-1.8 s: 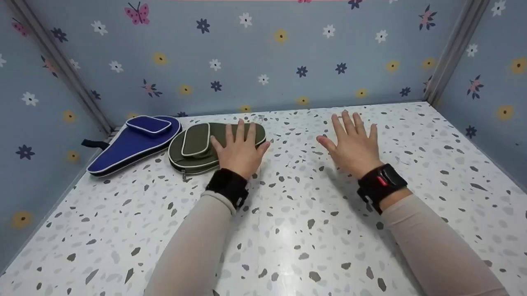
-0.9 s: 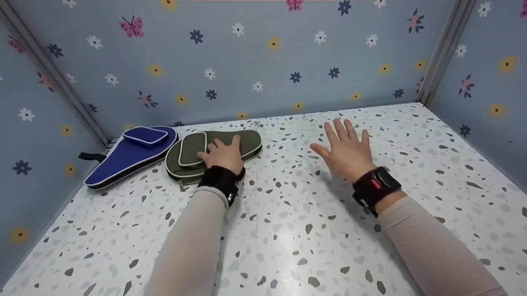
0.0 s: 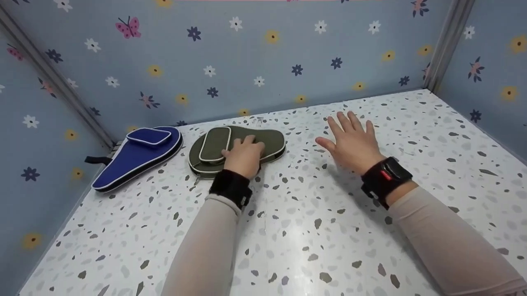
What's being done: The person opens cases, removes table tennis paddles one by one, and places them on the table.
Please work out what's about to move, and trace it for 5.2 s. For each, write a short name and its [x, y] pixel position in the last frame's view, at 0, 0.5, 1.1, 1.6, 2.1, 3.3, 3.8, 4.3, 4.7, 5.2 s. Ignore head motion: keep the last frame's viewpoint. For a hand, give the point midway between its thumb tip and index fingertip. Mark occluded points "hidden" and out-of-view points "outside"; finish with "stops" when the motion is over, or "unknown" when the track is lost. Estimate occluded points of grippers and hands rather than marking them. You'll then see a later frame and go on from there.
olive green paddle case: [231, 148] [263, 148] [273, 147] [278, 145] [275, 143] [293, 145] [292, 147] [303, 155] [308, 161] [310, 170]
left hand: [253, 153] [276, 165] [281, 165] [290, 151] [286, 144] [279, 160] [282, 147] [289, 160] [291, 164] [288, 164]
right hand: [317, 124] [311, 128] [308, 143] [310, 162] [301, 177] [317, 137] [317, 137] [323, 132] [319, 137] [324, 148]

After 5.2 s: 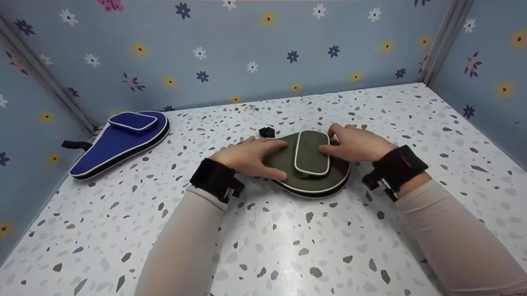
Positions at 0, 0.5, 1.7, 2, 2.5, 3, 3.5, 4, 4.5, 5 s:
right hand: [318, 140] [321, 130] [334, 140] [336, 141] [338, 143] [343, 144] stops

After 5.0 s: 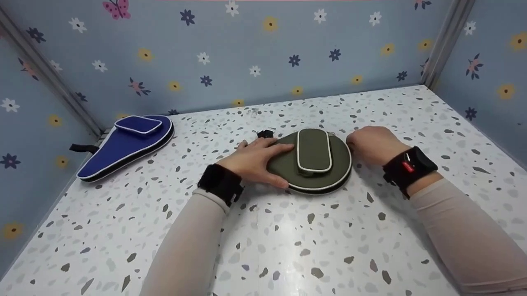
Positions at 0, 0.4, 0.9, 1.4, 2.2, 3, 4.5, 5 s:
olive green paddle case: [305, 160] [306, 159] [305, 158] [305, 157] [304, 153] [300, 147] stops
right hand: [347, 149] [347, 148] [352, 154] [352, 161] [351, 159] [342, 144] [330, 169] [331, 165]

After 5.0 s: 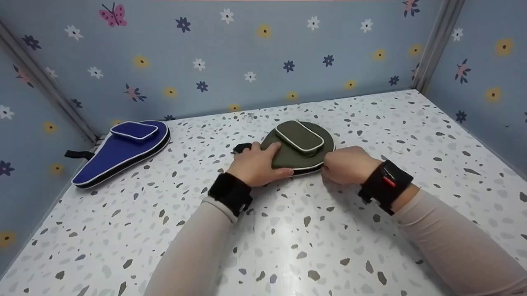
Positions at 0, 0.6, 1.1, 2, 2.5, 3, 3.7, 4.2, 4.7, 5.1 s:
olive green paddle case: [294, 148] [287, 150] [289, 150] [289, 150] [290, 150] [289, 150] [282, 150] stops
right hand: [326, 169] [327, 148] [326, 151] [316, 161] [307, 171] [304, 178] [315, 162] [318, 162] [321, 172] [319, 178]

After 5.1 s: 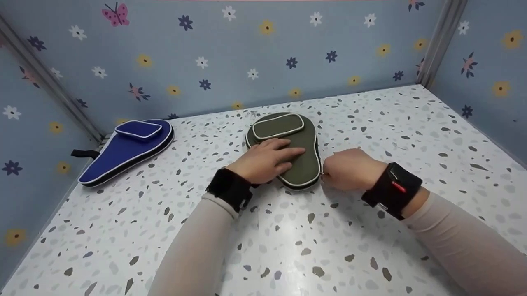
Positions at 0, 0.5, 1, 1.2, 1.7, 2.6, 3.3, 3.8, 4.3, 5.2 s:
right hand: [323, 175] [316, 187] [299, 193] [293, 194] [286, 194] [325, 135] stops

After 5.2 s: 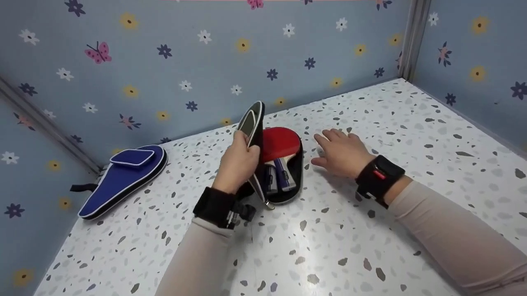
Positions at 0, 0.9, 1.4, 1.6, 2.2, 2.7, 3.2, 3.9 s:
olive green paddle case: [265, 160] [242, 170] stops
red table tennis paddle: [281, 146] [263, 148] [262, 149] [263, 149] [264, 150] [262, 148] [273, 137] [347, 103]
left hand: [246, 142] [210, 148] [203, 157] [203, 158] [206, 156] stops
right hand: [308, 144] [278, 159] [266, 177] [271, 175] [280, 173] [283, 160] [297, 149] [363, 119]

